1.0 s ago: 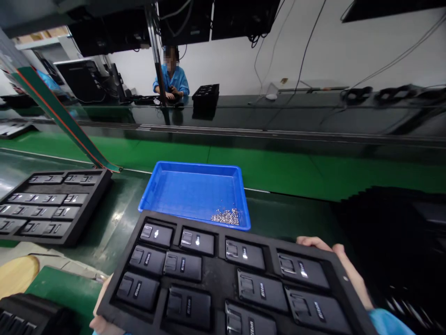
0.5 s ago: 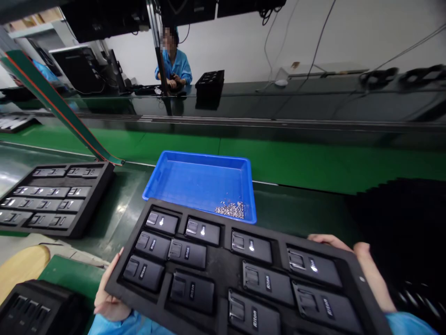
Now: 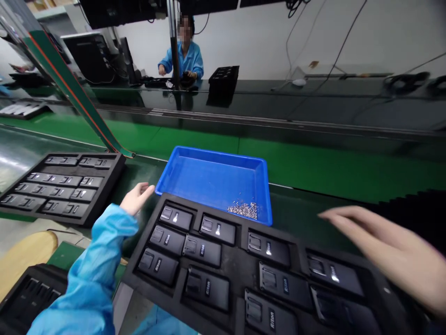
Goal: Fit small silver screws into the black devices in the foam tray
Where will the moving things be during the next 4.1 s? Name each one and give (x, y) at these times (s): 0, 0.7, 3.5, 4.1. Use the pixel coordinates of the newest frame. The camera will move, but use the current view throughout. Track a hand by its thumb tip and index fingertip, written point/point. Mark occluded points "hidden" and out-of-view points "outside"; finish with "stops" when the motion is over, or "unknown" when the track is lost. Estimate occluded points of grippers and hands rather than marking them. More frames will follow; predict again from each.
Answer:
blue plastic bin: (216, 186) (227, 151) (226, 146) (236, 166)
bunch of small silver screws: (243, 210) (245, 197) hidden hidden
left hand: (154, 185)/(150, 186) (177, 142)/(174, 141) (208, 168)/(205, 162) (211, 166)/(203, 164)

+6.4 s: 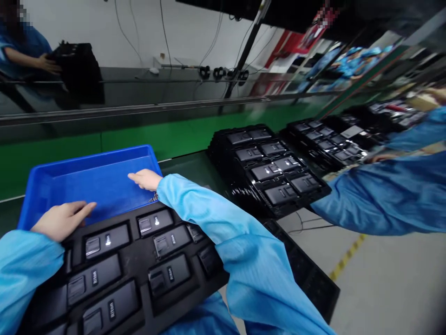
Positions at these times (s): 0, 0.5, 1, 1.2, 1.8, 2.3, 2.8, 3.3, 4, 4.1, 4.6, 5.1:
blue plastic bin: (94, 189) (100, 206) stops
bunch of small silver screws: (154, 197) (154, 197) (154, 197) (154, 197) (154, 197) (154, 197) (142, 233) (123, 286) (124, 300) (129, 299) (136, 294) (114, 314)

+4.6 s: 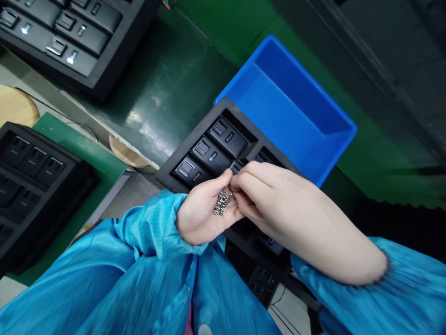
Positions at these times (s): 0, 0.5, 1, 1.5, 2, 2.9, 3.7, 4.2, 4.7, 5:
bunch of small silver screws: (222, 201) (202, 191) (133, 157) (141, 156) (132, 158) (149, 154) (138, 158) (180, 167) (199, 178) (201, 180)
small silver screw: hidden (226, 176) (190, 175) (178, 173) hidden hidden hidden hidden hidden hidden
left hand: (228, 175)/(249, 180) (198, 160)/(232, 153) (103, 123)/(125, 104) (107, 128)/(125, 110) (102, 127)/(119, 112) (112, 133)/(128, 112) (112, 129)/(130, 113) (160, 135)/(190, 124) (186, 152)/(215, 133) (187, 155)/(211, 135)
right hand: (237, 190)/(243, 202) (229, 174)/(235, 183) (200, 169)/(196, 178) (180, 174)/(177, 176) (175, 175)/(176, 177) (180, 172)/(183, 183) (176, 182)/(169, 180) (205, 172)/(198, 175) (195, 165)/(194, 170) (193, 163)/(196, 173)

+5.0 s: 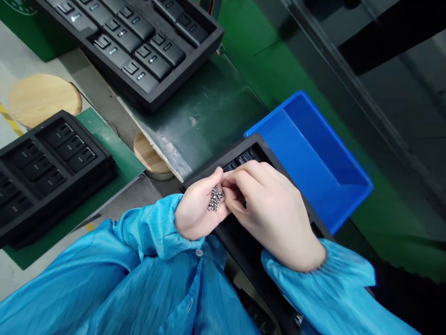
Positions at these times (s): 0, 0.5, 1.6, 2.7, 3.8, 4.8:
bunch of small silver screws: (215, 197) (166, 162) (170, 165) (191, 172) (222, 210) (178, 174)
left hand: (221, 173)/(250, 161) (161, 132)/(182, 122) (171, 134)/(188, 129) (204, 142)/(217, 134) (226, 183)/(264, 191) (178, 140)/(205, 137)
right hand: (229, 182)/(228, 191) (237, 177)/(234, 184) (287, 173)/(260, 169) (272, 202)/(248, 199) (230, 197)/(230, 202) (251, 176)/(245, 182)

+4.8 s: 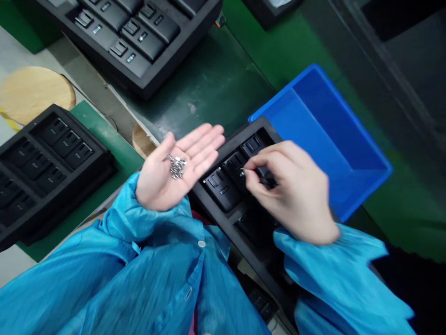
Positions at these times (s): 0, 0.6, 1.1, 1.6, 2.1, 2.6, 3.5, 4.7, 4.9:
bunch of small silver screws: (176, 167) (173, 162) (196, 180) (213, 192) (216, 194) (214, 192) (178, 163) (195, 175) (206, 183)
small silver screw: (242, 170) hidden hidden hidden hidden hidden (224, 165) hidden hidden
small silver screw: hidden hidden hidden hidden hidden (232, 189) (238, 152) hidden hidden
left hand: (174, 129)/(204, 125) (167, 128)/(193, 123) (194, 144)/(229, 141) (212, 157)/(251, 156) (214, 159)/(251, 158) (214, 157)/(253, 155) (171, 129)/(196, 121) (191, 139)/(220, 135) (206, 146)/(243, 143)
right hand: (255, 165)/(249, 172) (228, 165)/(226, 173) (243, 173)/(234, 169) (225, 188)/(226, 191) (231, 187)/(230, 195) (236, 187)/(235, 191) (243, 150)/(239, 152) (255, 169)/(241, 146) (250, 171)/(245, 167)

